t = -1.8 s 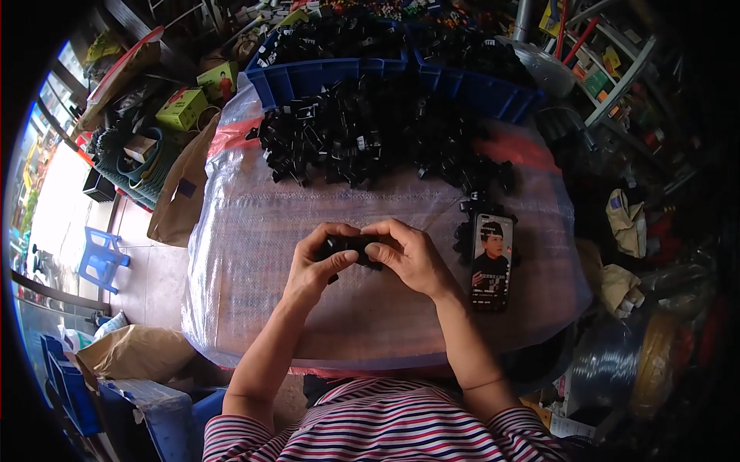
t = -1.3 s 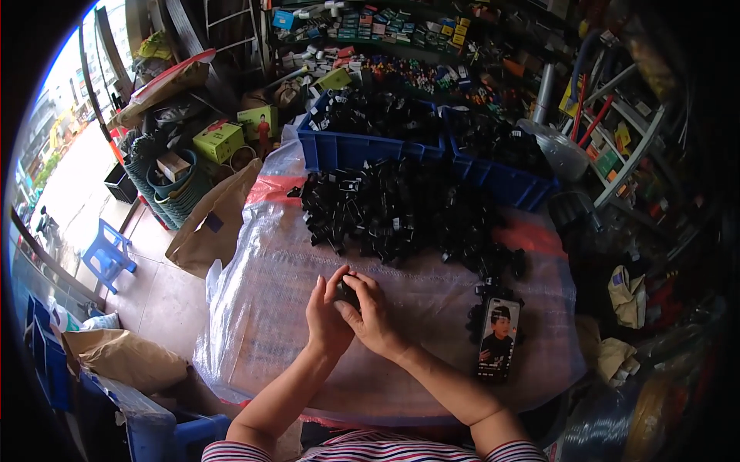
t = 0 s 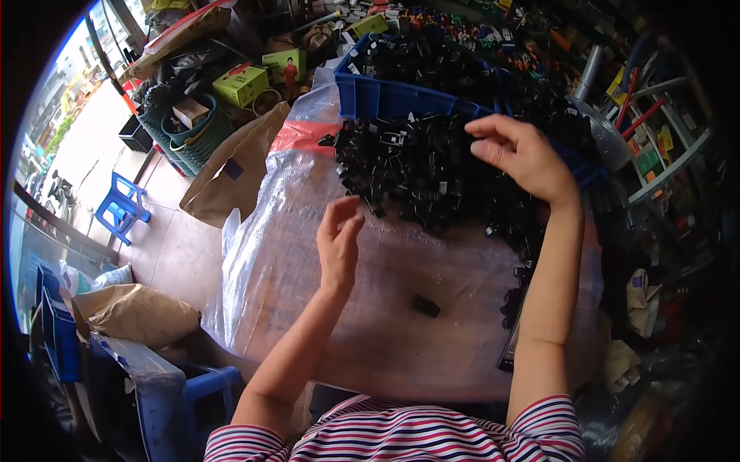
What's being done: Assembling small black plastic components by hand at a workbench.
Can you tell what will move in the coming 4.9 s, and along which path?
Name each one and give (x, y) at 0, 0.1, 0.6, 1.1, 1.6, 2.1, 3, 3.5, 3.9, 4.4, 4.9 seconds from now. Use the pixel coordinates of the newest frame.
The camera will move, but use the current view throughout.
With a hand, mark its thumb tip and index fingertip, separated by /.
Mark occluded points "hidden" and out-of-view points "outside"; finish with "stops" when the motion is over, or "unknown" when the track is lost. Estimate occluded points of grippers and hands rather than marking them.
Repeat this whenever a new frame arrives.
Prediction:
pile of black plastic parts: (428, 173) (428, 173) (463, 188) (445, 195) (436, 214) (432, 220) (428, 223) (423, 231) (424, 229) (431, 229) (419, 214)
small black plastic clip: (425, 306) (425, 306) (435, 321) (433, 320) hidden hidden hidden hidden hidden hidden hidden
left hand: (359, 215)/(356, 197) (367, 166)/(356, 144) (411, 182)/(403, 166) (449, 208)/(449, 178) (470, 127)/(464, 119) (448, 186)/(449, 164) (465, 161)/(455, 165) (414, 141)/(402, 133) (397, 128)/(395, 129) (396, 136)/(394, 136) (427, 317)/(435, 288)
right hand: (476, 146)/(471, 130) (477, 229)/(471, 205) (432, 330)/(433, 317) (429, 332)/(428, 319) (498, 141)/(496, 136) (494, 182)/(497, 173) (496, 168)/(494, 164) (480, 162)/(478, 160) (505, 194)/(504, 191) (531, 204)/(519, 188) (440, 304)/(444, 277)

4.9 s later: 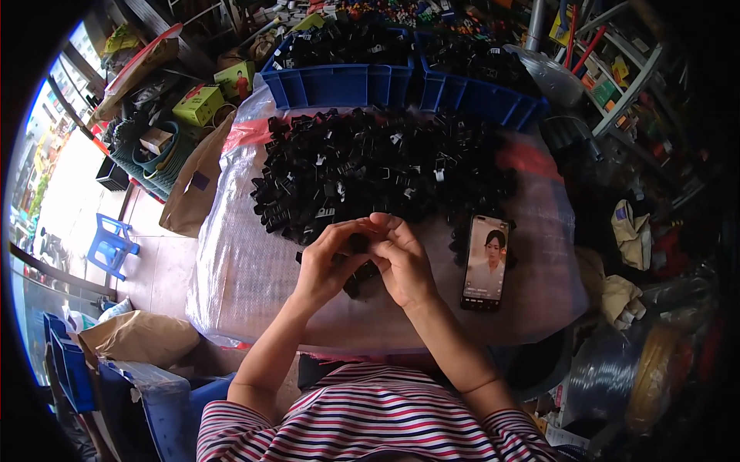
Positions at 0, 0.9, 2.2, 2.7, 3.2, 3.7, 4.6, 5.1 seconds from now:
black plastic clip assembly: (358, 244) (361, 301) (350, 319) (376, 310) (365, 319) (307, 307) (334, 299) (340, 312)
left hand: (365, 257)/(363, 225) (370, 307)/(357, 280) (346, 312)/(346, 301) (365, 303)/(377, 292) (374, 330)/(372, 307) (326, 308)/(317, 284) (331, 305)/(333, 284) (351, 318)/(347, 289)
right hand: (376, 243)/(374, 216) (391, 127)/(386, 123) (401, 311)/(400, 292) (387, 321)/(384, 304) (378, 328)/(381, 308) (385, 280)/(376, 268) (402, 242)/(406, 225) (363, 321)/(360, 309)

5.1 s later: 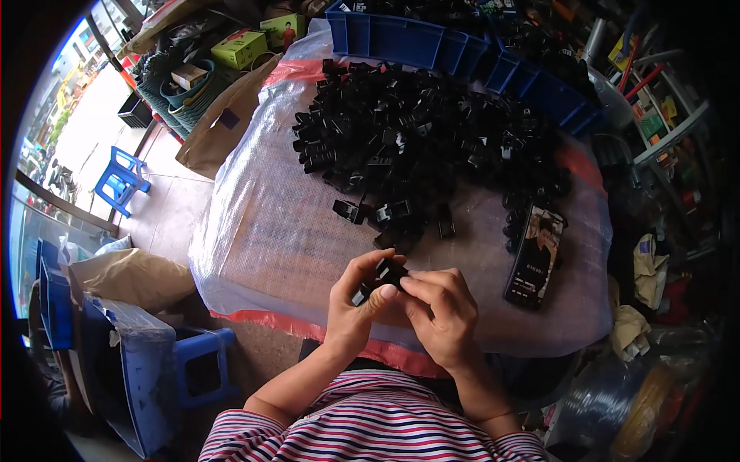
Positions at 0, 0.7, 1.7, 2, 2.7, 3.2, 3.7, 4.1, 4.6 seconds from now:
black plastic clip assembly: (380, 278) (360, 272) (368, 268) (379, 272) (388, 271) (383, 270) (375, 278) (373, 283) (377, 287)
left hand: (394, 288)/(390, 253) (360, 278)/(365, 245) (380, 279)/(376, 248) (388, 286)/(383, 251) (402, 284)/(394, 250) (395, 284)/(392, 248) (384, 287)/(380, 255) (386, 289)/(376, 263) (361, 275)/(384, 248)
right hand: (403, 294)/(409, 279) (417, 257)/(429, 231) (455, 166)/(457, 154) (434, 147)/(434, 131) (404, 290)/(415, 264) (403, 283)/(412, 261) (396, 292)/(407, 252) (390, 294)/(403, 260) (369, 305)/(385, 272)

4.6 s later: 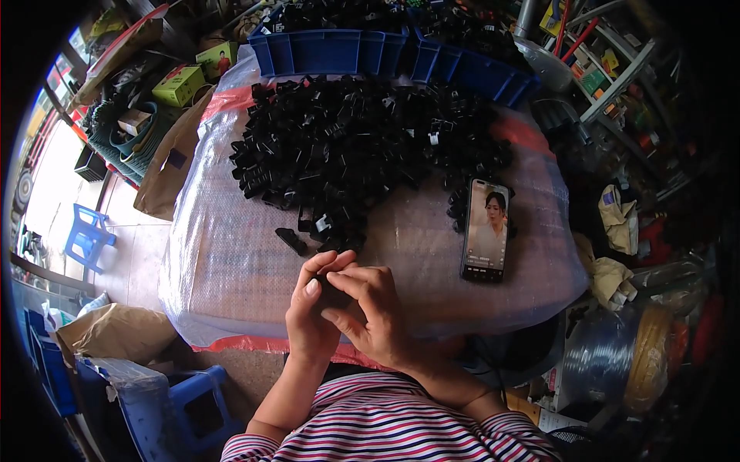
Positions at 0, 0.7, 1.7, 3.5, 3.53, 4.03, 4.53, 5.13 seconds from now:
black plastic clip assembly: (332, 292) (326, 285) (394, 260) hidden hidden hidden hidden hidden
black plastic clip assembly: hidden hidden hidden hidden hidden (344, 198) (351, 232) (381, 238)
left hand: (313, 284)/(332, 254) (295, 270)/(328, 236) (357, 183)/(355, 148) (341, 52)/(340, 37) (340, 53)/(338, 38) (263, 143)/(269, 128) (342, 264)/(344, 245) (351, 269)/(359, 242)
right hand: (329, 311)/(335, 277) (321, 306)/(334, 269) (383, 290)/(388, 237) outside outside (485, 80)/(467, 53) (374, 271)/(369, 262) (417, 185)/(417, 174)

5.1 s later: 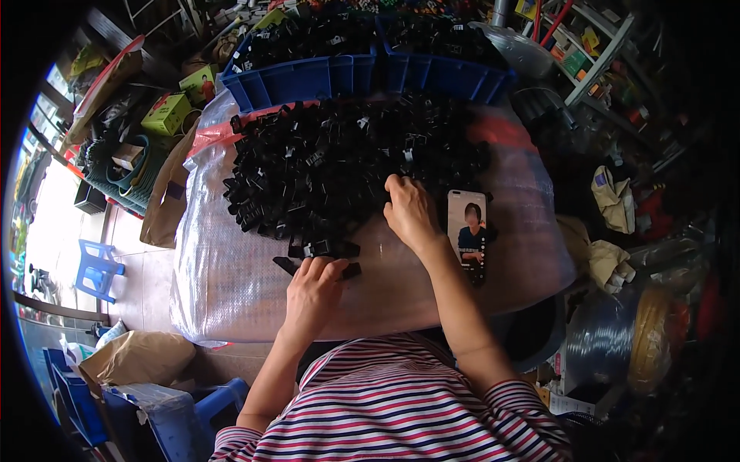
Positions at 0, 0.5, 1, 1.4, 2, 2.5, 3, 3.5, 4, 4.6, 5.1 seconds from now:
black plastic clip assembly: (348, 271) (327, 278) (302, 265) (304, 269) (299, 273) (299, 284) (317, 273) (303, 270) (297, 272) (254, 285) (299, 305)
left hand: (340, 286)/(344, 263) (339, 288)/(339, 267) (329, 281)/(329, 257) (332, 281)/(324, 257) (313, 277)/(317, 262) (346, 281)/(340, 256) (337, 279)/(338, 257) (332, 279)/(330, 255) (342, 283)/(335, 253) (284, 291)/(283, 276) (317, 301)/(350, 289)
right hand: (394, 200)/(393, 189) (400, 235)/(389, 224) (353, 279)/(355, 259) (344, 285)/(345, 265) (363, 245)/(357, 223) (379, 248)/(382, 240) (422, 187)/(416, 182) (381, 234)/(379, 218) (350, 283)/(342, 258) (356, 262)/(347, 245) (354, 291)/(340, 284)

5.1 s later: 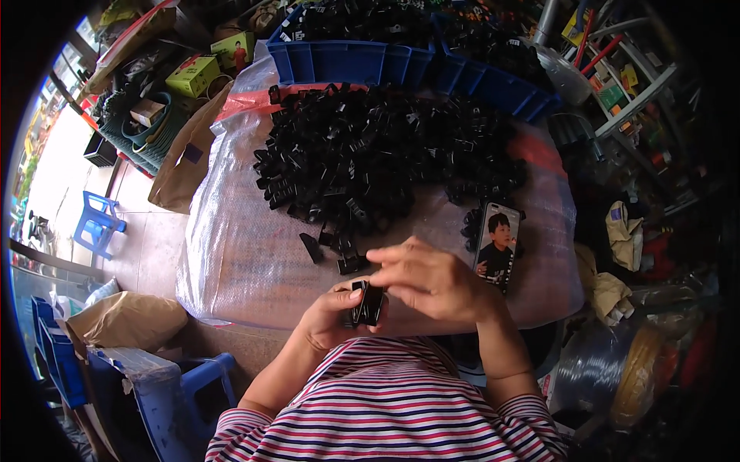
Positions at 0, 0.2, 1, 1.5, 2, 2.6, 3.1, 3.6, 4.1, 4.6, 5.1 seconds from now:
black plastic clip assembly: (365, 304) (378, 295) (371, 277) (367, 274) (360, 280) (351, 246) (296, 26) hidden hidden hidden hidden
left hand: (352, 294)/(383, 285) (364, 297)/(378, 272) (373, 286)/(373, 262) (376, 285)/(373, 258) (374, 290)/(370, 262) (342, 231)/(335, 213) (296, 28)/(290, 24) (293, 8)/(292, 18) (299, 28)/(296, 21) (262, 29)/(281, 27) (317, 254)/(309, 231)
right hand: (395, 289)/(384, 281) (451, 191)/(455, 183) (392, 288)/(398, 266) (389, 286)/(394, 265) (387, 292)/(389, 275) (368, 270)/(374, 237) (407, 244)/(404, 237) (402, 244)/(402, 237) (394, 253)/(394, 245) (388, 259)/(388, 248) (370, 282)/(369, 277)

